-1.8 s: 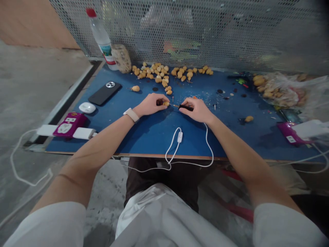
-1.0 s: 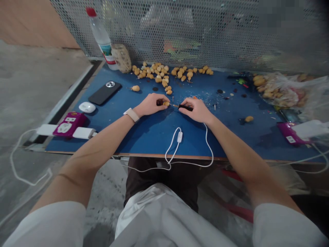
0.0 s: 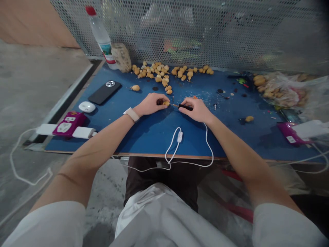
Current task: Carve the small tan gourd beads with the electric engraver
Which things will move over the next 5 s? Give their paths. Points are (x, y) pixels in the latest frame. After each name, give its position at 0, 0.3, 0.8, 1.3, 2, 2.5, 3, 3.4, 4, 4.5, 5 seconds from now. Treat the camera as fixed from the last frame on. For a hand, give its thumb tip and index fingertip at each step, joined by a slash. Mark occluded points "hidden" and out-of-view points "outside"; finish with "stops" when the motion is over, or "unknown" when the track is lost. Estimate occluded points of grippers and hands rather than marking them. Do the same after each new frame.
left hand: (166, 107)/(168, 104) (166, 107)/(168, 104) (166, 106)/(168, 104) (166, 107)/(168, 104) (166, 106)/(167, 104) (166, 106)/(168, 104) (166, 107)/(168, 104) (166, 107)/(167, 104) (166, 107)/(169, 104) (168, 108)/(170, 104) (173, 109)/(173, 105)

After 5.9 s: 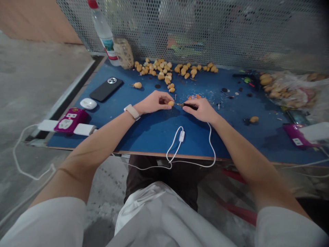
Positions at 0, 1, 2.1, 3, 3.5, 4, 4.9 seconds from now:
left hand: (174, 109)/(172, 104) (175, 110)/(172, 105) (174, 110)/(171, 105) (173, 111)/(167, 104) stops

